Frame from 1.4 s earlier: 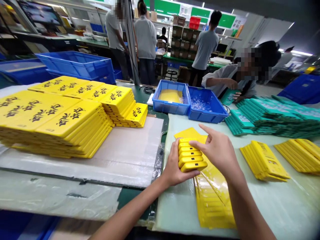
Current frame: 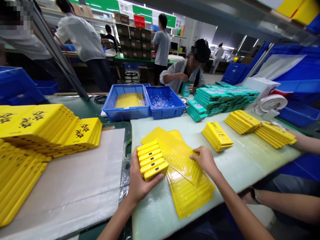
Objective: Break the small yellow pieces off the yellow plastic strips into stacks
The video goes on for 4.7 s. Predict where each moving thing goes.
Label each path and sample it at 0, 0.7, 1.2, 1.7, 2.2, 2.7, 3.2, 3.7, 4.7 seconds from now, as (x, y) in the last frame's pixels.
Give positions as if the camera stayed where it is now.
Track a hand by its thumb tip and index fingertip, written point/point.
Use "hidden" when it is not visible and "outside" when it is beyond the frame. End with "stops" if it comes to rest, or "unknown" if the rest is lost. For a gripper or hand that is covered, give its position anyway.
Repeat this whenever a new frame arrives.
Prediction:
yellow sheet of adhesive strips: (176, 155) (176, 155) (178, 157) (140, 145) stops
left hand: (161, 172)/(140, 146) (163, 174)/(140, 147) (163, 177)/(139, 148) (166, 180)/(141, 149) stops
right hand: (191, 156)/(192, 152) (192, 157)/(192, 153) (190, 155)/(193, 152) (181, 143)/(187, 142) (145, 153)/(154, 153) (146, 152)/(154, 152) (151, 154)/(157, 157) (171, 137)/(174, 136) (152, 157)/(155, 156)

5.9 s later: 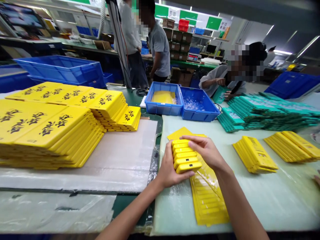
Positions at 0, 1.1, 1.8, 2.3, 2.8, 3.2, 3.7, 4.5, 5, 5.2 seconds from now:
yellow sheet of adhesive strips: (204, 171) (201, 159) (209, 159) (210, 159) (210, 158) (208, 158) (186, 142) stops
right hand: (188, 143)/(182, 139) (191, 136)/(187, 137) (185, 138)/(183, 138) (188, 137)/(185, 138) (187, 137)/(186, 136) (181, 140)/(181, 138) (197, 130)/(198, 133) (189, 161)/(194, 163) (188, 162)/(189, 160) (200, 154)/(203, 140)

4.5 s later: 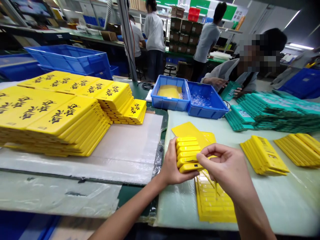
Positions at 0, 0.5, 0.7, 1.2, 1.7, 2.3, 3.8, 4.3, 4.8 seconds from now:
right hand: (196, 157)/(201, 159) (195, 157)/(196, 155) (208, 150)/(211, 136) (224, 152)/(227, 149) (199, 165)/(200, 153) (200, 165)/(200, 149) (198, 148)/(194, 137) (203, 141)/(196, 138) (194, 132)/(188, 129)

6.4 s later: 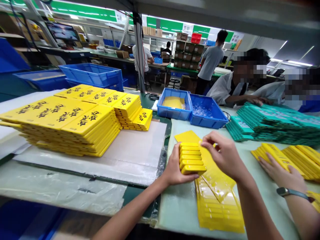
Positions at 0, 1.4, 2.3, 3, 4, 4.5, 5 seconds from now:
right hand: (201, 143)/(203, 148) (186, 160)/(187, 165) (212, 150)/(213, 155) (201, 140)/(202, 145) (198, 110)/(196, 110) (201, 110)/(200, 112) (202, 109)/(204, 110)

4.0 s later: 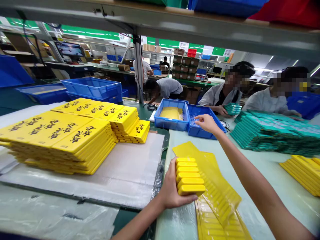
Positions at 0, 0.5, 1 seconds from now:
right hand: (196, 121)/(194, 121) (199, 122)/(198, 124) (201, 119)/(203, 120)

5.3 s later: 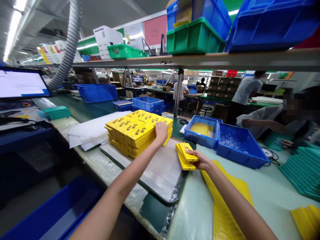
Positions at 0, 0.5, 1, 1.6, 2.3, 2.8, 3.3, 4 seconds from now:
stack of yellow plastic cases: (186, 156) (215, 179) (211, 204) (204, 181) (219, 201) (225, 210) (209, 183) (211, 184)
left hand: (172, 127)/(168, 123) (193, 181)/(194, 182) (211, 228)/(216, 196) (212, 176)/(206, 162) (213, 185)/(208, 178) (209, 183)/(205, 174) unknown
right hand: (185, 152)/(183, 154) (217, 174)/(211, 175) (209, 197)/(204, 199) (199, 194)/(205, 177) (205, 206)/(209, 196) (210, 217)/(214, 204) (202, 196)/(209, 178) (201, 191)/(211, 172)

